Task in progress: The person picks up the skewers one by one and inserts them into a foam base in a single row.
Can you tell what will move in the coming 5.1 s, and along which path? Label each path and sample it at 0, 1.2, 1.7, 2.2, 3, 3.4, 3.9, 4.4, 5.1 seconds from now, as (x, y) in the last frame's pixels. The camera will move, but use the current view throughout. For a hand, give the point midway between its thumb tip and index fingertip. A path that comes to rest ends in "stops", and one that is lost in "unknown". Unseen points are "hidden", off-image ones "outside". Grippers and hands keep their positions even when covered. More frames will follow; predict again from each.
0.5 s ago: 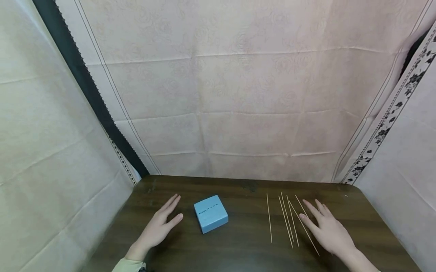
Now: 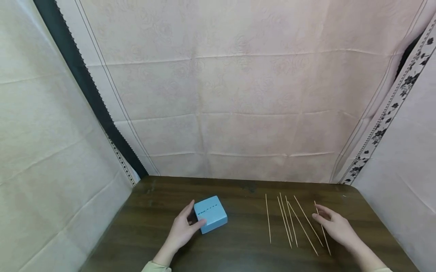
blue foam block: (211, 215) (220, 219) (221, 219) (221, 220) (221, 220) (221, 220) hidden hidden hidden
thin wooden skewer: (323, 228) (323, 228) (324, 229) (325, 232) (324, 233) (325, 233) (321, 223) (280, 204) (242, 194)
left hand: (198, 209) (211, 214) stops
right hand: (313, 208) (318, 217) (319, 219) (321, 220) (319, 222) (320, 222) (316, 213) (279, 195) (243, 189)

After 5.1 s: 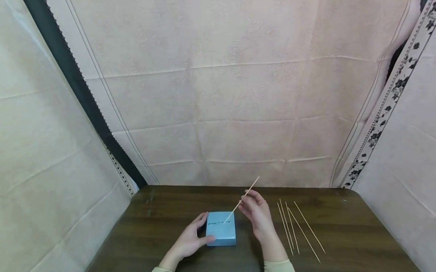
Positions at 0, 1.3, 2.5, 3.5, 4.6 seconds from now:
thin wooden skewer: (241, 200) (227, 201) (222, 203) (216, 206) (212, 210)
right hand: (242, 195) (226, 198) (220, 200) (213, 203) (209, 209)

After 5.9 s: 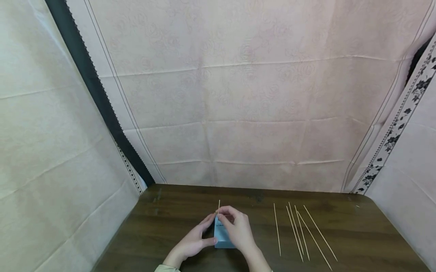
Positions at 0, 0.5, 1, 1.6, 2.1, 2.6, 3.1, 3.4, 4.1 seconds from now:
right hand: (216, 213) (216, 213) (216, 213) (217, 215) (220, 213) (224, 212) (243, 204) (253, 209) (281, 223)

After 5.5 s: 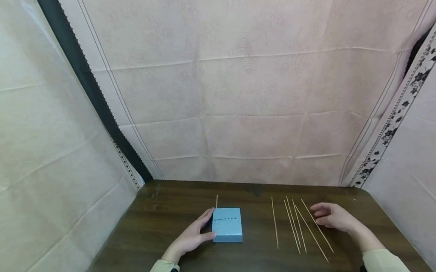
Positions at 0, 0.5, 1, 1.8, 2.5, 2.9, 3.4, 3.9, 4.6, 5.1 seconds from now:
thin wooden skewer: (317, 225) (317, 226) (318, 227) (319, 227) (320, 227) (321, 228) (321, 228) (322, 229) (315, 226) (300, 215)
right hand: (313, 214) (311, 218) (312, 219) (314, 220) (315, 220) (316, 221) (317, 221) (316, 221) (305, 217) (293, 205)

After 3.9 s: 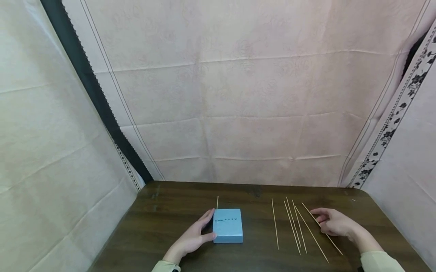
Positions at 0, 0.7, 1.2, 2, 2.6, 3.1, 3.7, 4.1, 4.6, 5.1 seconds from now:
thin wooden skewer: (322, 229) (315, 226) (300, 215) (285, 216) (276, 214) (253, 203) (238, 196) (231, 197) (228, 199) (227, 200)
right hand: (316, 222) (305, 218) (293, 205) (282, 207) (275, 204) (251, 200) (234, 197) (227, 197) (224, 199) (223, 200)

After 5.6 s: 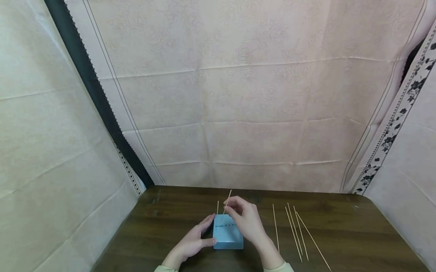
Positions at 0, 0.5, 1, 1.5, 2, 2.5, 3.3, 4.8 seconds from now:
right hand: (223, 206) (222, 207) (222, 207) (221, 209) (221, 209) (220, 210) (219, 212) (218, 214)

